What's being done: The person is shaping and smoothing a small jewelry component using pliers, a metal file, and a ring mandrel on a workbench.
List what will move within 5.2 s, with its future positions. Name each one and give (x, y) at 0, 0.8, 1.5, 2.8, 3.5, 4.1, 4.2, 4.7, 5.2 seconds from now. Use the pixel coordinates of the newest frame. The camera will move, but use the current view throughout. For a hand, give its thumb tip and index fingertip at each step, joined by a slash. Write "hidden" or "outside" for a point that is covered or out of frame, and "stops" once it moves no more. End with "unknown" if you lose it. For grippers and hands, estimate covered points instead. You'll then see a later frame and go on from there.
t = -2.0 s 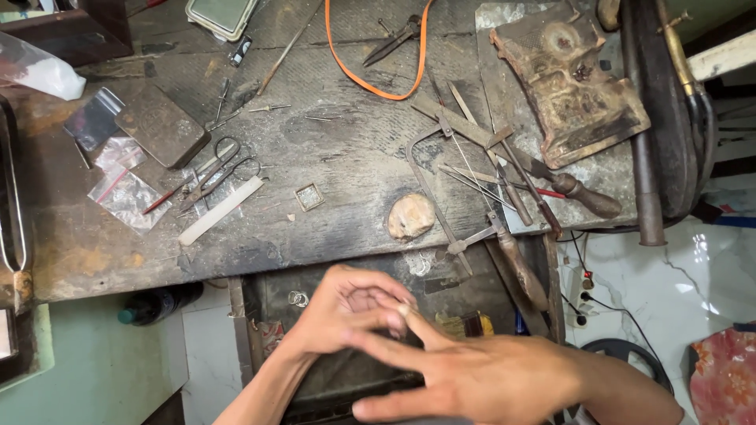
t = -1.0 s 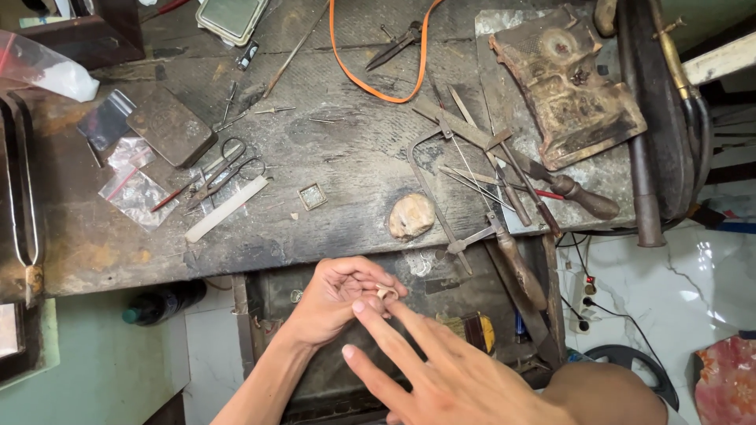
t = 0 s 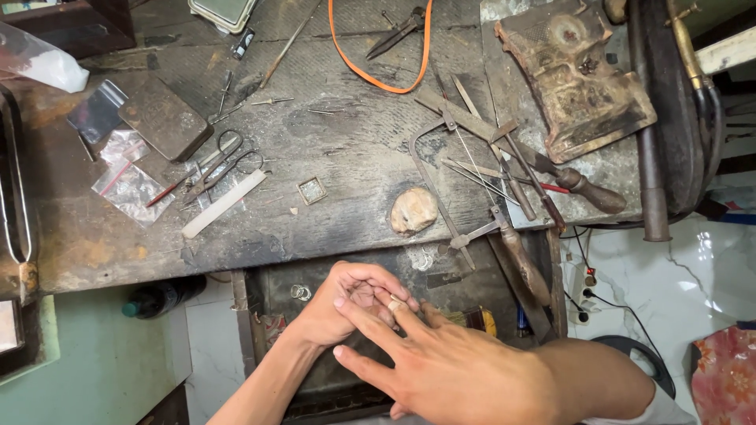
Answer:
small metal ring: (396, 303) (387, 265) (398, 278) (365, 258) (391, 183) (404, 185) stops
jeweler's saw with wooden handle: (472, 209) (472, 209) (472, 209) (472, 209) (476, 218) (410, 228) (408, 228) (405, 225) (402, 223)
left hand: (400, 309)/(401, 300) (384, 272)/(391, 258) (396, 285)/(399, 274) (369, 263)/(373, 256) (379, 183)/(384, 173) (392, 195)/(388, 202) (390, 194)/(383, 203) (385, 193)/(379, 202) (381, 192)/(374, 202)
right hand: (398, 413)/(343, 351) (486, 290)/(486, 267) (474, 294)/(474, 281) (474, 261)/(479, 247) (498, 265)/(506, 236) (434, 276)/(434, 246) (433, 274)/(432, 246) (429, 270)/(431, 243) (425, 268)/(426, 242)

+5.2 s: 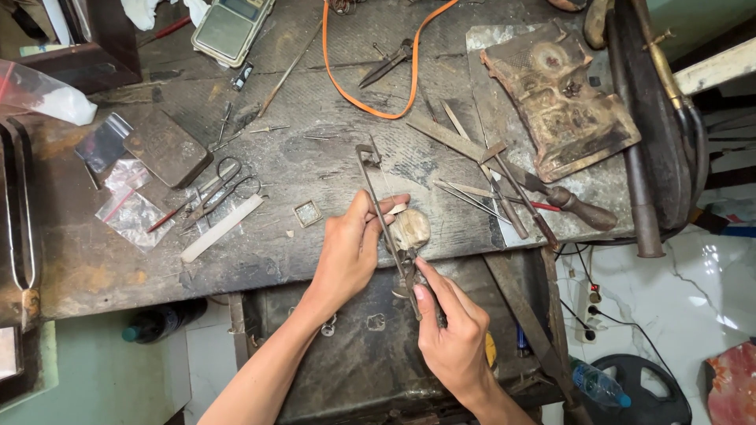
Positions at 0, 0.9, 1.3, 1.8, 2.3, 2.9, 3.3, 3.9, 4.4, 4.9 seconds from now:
small metal ring: (398, 209) (398, 211) (399, 210) (399, 210) (399, 210) (399, 209) (398, 204) (396, 203) (368, 231) (368, 231)
jeweler's saw with wooden handle: (396, 246) (396, 245) (395, 252) (399, 269) (397, 250) (400, 271) (451, 262) (457, 261) (457, 260) (450, 269)
left hand: (375, 216)/(368, 226) (378, 216)/(370, 225) (377, 214)/(390, 209) (378, 215)/(398, 200) (379, 217)/(379, 222) (378, 218)/(388, 213) (386, 209)/(386, 214) (388, 207)/(387, 209) (363, 255)/(366, 236) (228, 249)/(224, 234)
right hand: (419, 289)/(420, 264) (417, 291)/(416, 262) (418, 298)/(418, 268) (421, 313)/(422, 283) (420, 296)/(419, 268) (425, 316)/(424, 289) (450, 316)/(454, 287) (457, 316)/(458, 283) (458, 316)/(457, 284) (440, 335)/(443, 300)

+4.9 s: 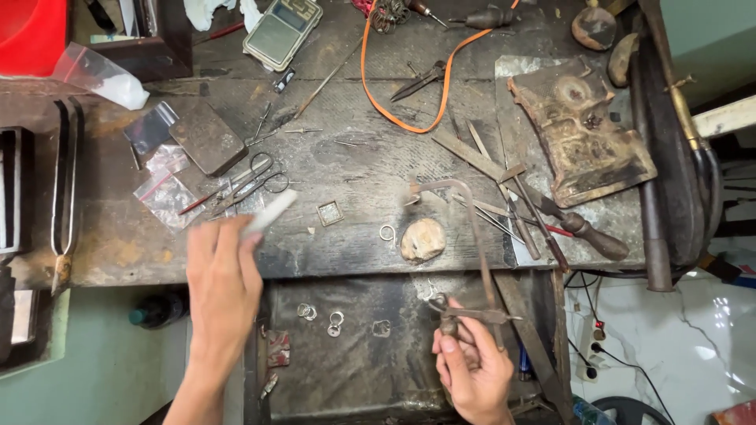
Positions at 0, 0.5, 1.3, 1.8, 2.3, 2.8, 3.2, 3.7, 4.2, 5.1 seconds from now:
small metal ring: (387, 233) (387, 233) (412, 216) (426, 214) stops
jeweler's saw with wooden handle: (463, 279) (407, 305) (471, 263) (457, 253) (446, 251) (440, 246) (433, 251) (435, 276) (434, 268) (433, 253)
white wax stick: (260, 222) (363, 304) (262, 223) stops
left hand: (256, 236)/(253, 221) (357, 306)/(371, 287) (401, 219)/(417, 212) (426, 226)/(423, 221) (416, 221)/(414, 224) (412, 218)/(410, 222) (410, 218)/(407, 223) stops
right hand: (447, 343)/(453, 309) (417, 359)/(423, 335) (459, 336)/(449, 324) (451, 322)/(456, 299) (441, 315)/(445, 291) (438, 310)/(440, 289) (432, 311)/(440, 291) (434, 331)/(441, 313) (432, 324)/(439, 304) (428, 314)/(432, 298)

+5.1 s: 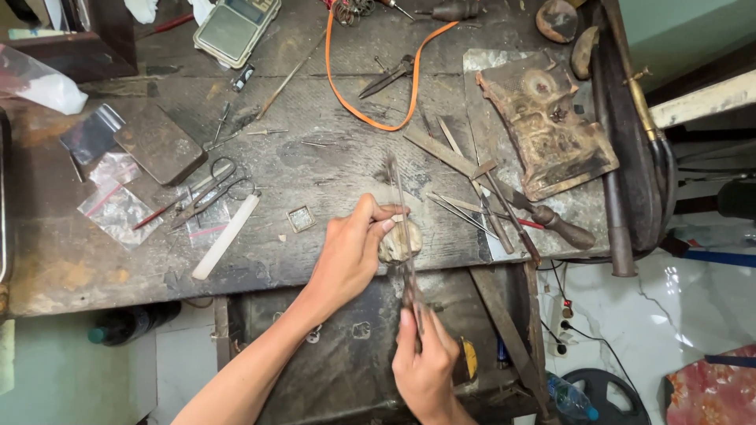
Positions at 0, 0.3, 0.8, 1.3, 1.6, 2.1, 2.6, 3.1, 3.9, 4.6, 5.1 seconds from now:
jeweler's saw with wooden handle: (408, 256) (407, 257) (410, 288) (407, 252) (409, 262) (409, 277) (410, 262) (409, 277) (410, 274) (409, 264) (434, 262)
right hand: (407, 319)/(409, 302) (405, 314)/(405, 301) (406, 335)/(411, 320) (403, 317)/(412, 293) (406, 322)/(409, 303) (404, 327)/(410, 304) (404, 324)/(409, 303) (406, 329)/(412, 308) (406, 329)/(411, 310) (405, 326)/(411, 305) (425, 326)/(428, 300)

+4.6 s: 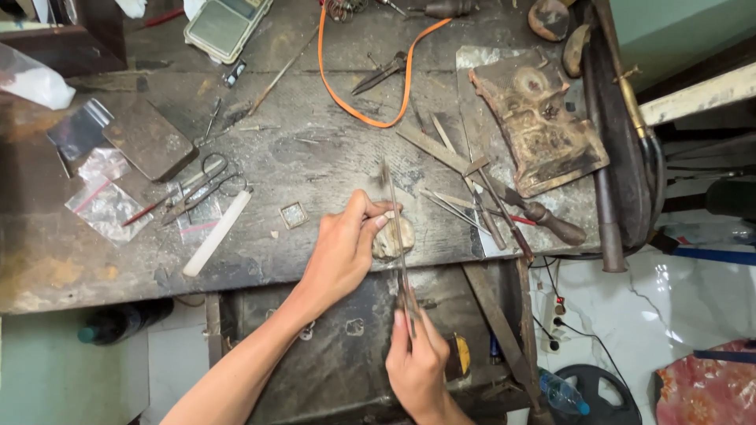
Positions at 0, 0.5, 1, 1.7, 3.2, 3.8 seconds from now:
jeweler's saw with wooden handle: (402, 260) (427, 257) (420, 258) (410, 255) (417, 276) (414, 259)
left hand: (380, 217)/(369, 224) (380, 219)/(376, 224) (384, 221)/(387, 214) (375, 221)/(374, 225) stops
right hand: (397, 321)/(404, 301) (417, 321)/(420, 295) (426, 325)/(424, 299) (417, 316)/(418, 294) (425, 331)/(423, 309) (425, 317)/(422, 303)

